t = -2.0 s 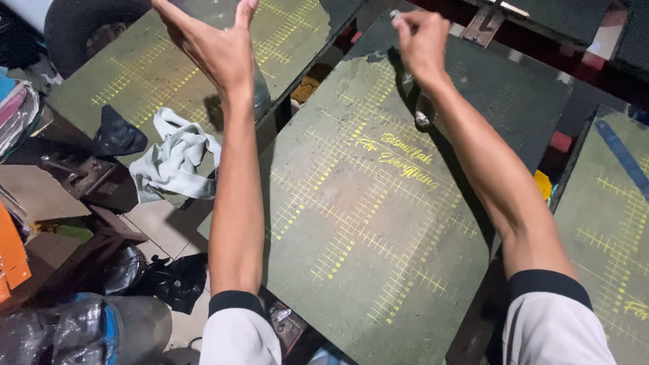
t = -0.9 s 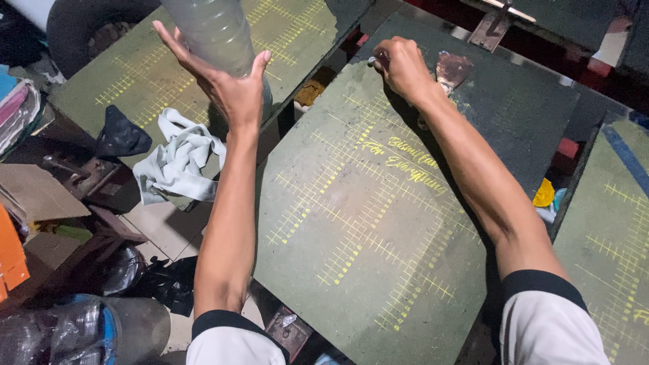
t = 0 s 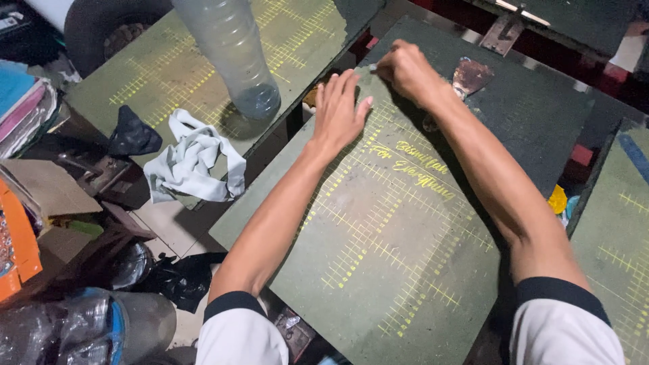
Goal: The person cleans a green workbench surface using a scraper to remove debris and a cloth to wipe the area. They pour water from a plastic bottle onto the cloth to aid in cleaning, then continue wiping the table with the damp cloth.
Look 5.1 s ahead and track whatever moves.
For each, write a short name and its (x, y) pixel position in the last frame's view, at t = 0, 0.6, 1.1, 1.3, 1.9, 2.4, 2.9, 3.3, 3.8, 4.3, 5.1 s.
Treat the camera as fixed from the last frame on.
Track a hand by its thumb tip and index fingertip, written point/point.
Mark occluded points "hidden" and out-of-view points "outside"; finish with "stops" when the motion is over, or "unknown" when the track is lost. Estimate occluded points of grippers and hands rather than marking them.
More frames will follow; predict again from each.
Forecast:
small white cloth scrap: (373, 68) (384, 54) (361, 59) (360, 57) (357, 57) (353, 57) (355, 56) (354, 68) (363, 51) (356, 59) (370, 67)
left hand: (367, 98)/(356, 75) (386, 111)/(367, 77) (386, 109)/(355, 77) (386, 109)/(350, 77) (384, 108)/(340, 75) (381, 106)/(337, 74) (382, 104)/(337, 71) (382, 105)/(339, 70) (380, 104)/(338, 67) stops
right hand: (381, 64)/(380, 69) (390, 54)/(388, 56) (366, 62)/(364, 65) (361, 56)/(360, 57) (368, 57)/(363, 58) (368, 56)/(360, 62) (361, 54)/(360, 55) (373, 67)/(362, 75) (378, 46)/(373, 50) (361, 57)/(362, 62) (381, 61)/(376, 73)

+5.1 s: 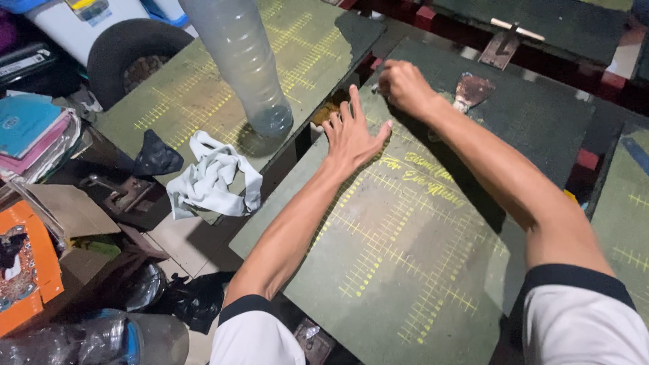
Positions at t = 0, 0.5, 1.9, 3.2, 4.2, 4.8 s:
small white cloth scrap: (376, 87) (385, 69) (387, 79) (385, 76) (379, 68) (375, 85)
right hand: (386, 82)/(382, 93) (395, 69)/(389, 70) (402, 81)/(394, 83) (401, 76)/(394, 79) (394, 66)/(390, 71) (382, 81)/(387, 87)

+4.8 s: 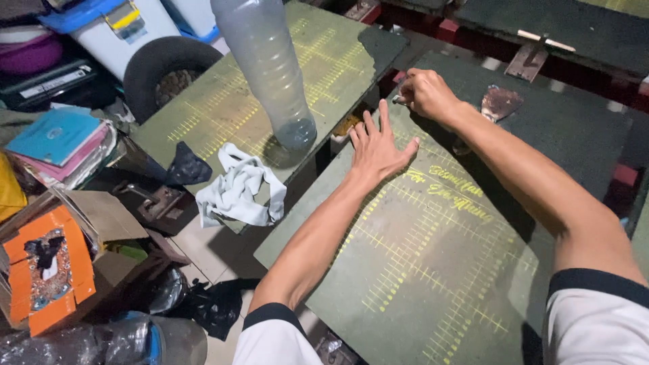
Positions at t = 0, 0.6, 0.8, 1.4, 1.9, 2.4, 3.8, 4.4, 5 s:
small white cloth scrap: (398, 98) (393, 95) (390, 70) (408, 90) (413, 111) (406, 117) (398, 126) (417, 116) (419, 92)
left hand: (417, 139)/(382, 99) (413, 135)/(377, 98) (407, 134)/(373, 98) (396, 110)/(391, 99) (400, 109)/(400, 108) (394, 111)/(387, 109) (392, 111)/(384, 94) (399, 114)/(388, 105) (382, 116)/(379, 112)
right hand: (405, 95)/(410, 100) (401, 93)/(400, 97) (398, 70)/(399, 79) (416, 72)/(416, 77) (416, 94)/(415, 95) (416, 97)/(419, 97) (400, 118)/(405, 97) (412, 92)/(424, 90) (417, 89)/(429, 95)

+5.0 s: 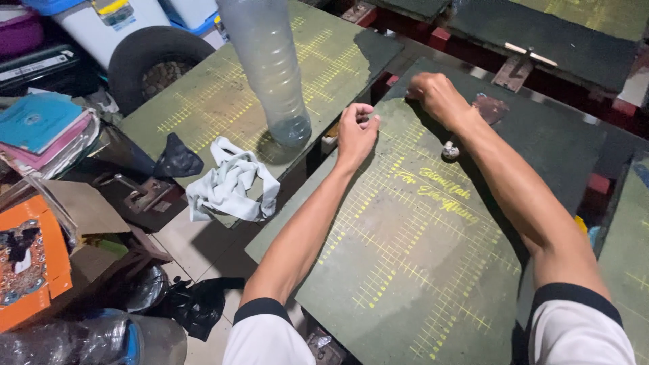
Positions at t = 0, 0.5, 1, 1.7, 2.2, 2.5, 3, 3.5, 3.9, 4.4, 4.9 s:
left hand: (376, 116)/(372, 112) (375, 119)/(372, 113) (377, 122)/(375, 114) (408, 143)/(399, 127) (421, 155)/(398, 119) (424, 159)/(396, 118) stops
right hand: (410, 92)/(421, 98) (419, 103)/(417, 111) (411, 88)/(411, 90) (403, 92)/(406, 98) (423, 84)/(411, 90) (421, 89)/(413, 91) (416, 103)/(415, 104) (414, 87)/(408, 90) (409, 96)/(408, 102) (421, 85)/(407, 90) (427, 104)/(411, 99)

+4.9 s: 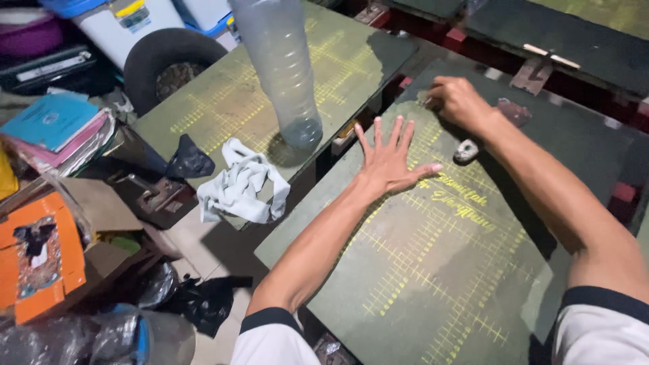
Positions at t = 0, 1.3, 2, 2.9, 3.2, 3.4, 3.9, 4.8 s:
small white cloth scrap: (427, 101) (422, 98) (419, 102) (427, 120) (427, 121) (424, 123) (425, 121) (455, 81)
left hand: (440, 167)/(410, 120) (441, 166)/(411, 118) (441, 163)/(410, 117) (416, 113)/(406, 101) (416, 113)/(409, 107) (408, 112)/(409, 107) (393, 110)/(399, 108) (359, 107)/(365, 123)
right hand: (443, 107)/(426, 102) (425, 86)/(425, 94) (426, 104)/(429, 108) (416, 107)/(419, 102) (415, 103)/(418, 102) (411, 115)/(416, 104) (419, 115)/(417, 103) (441, 85)/(447, 74)

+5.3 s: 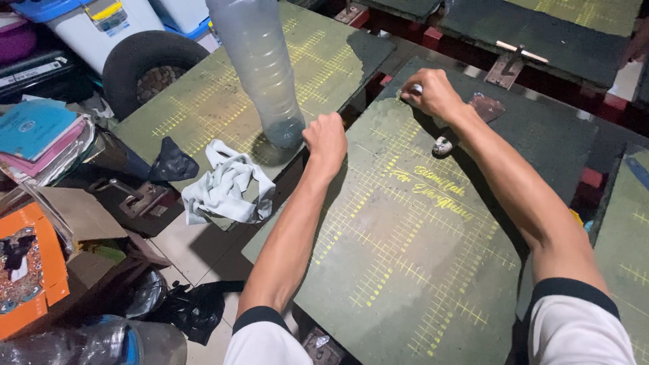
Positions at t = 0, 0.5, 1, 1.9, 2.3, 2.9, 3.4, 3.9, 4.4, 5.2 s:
small white cloth scrap: (414, 90) (400, 105) (402, 94) (404, 99) (411, 95) (410, 94) (409, 101) (405, 89) (402, 101) (397, 98)
left hand: (324, 131)/(335, 137) (331, 129)/(337, 136) (334, 129)/(339, 126) (340, 128)/(341, 119) (344, 131)/(343, 118) (350, 137)/(354, 123) (376, 142)/(378, 127) (381, 139)/(381, 129) (382, 138)/(380, 128) (376, 131)/(380, 120)
right hand: (403, 95)/(403, 93) (403, 105)/(400, 106) (418, 95)/(406, 97) (415, 100)/(413, 102) (418, 96)/(417, 101) (427, 94)/(414, 97) (421, 111)/(417, 106) (414, 90)/(413, 92) (409, 101)/(409, 107) (401, 102)/(401, 101)

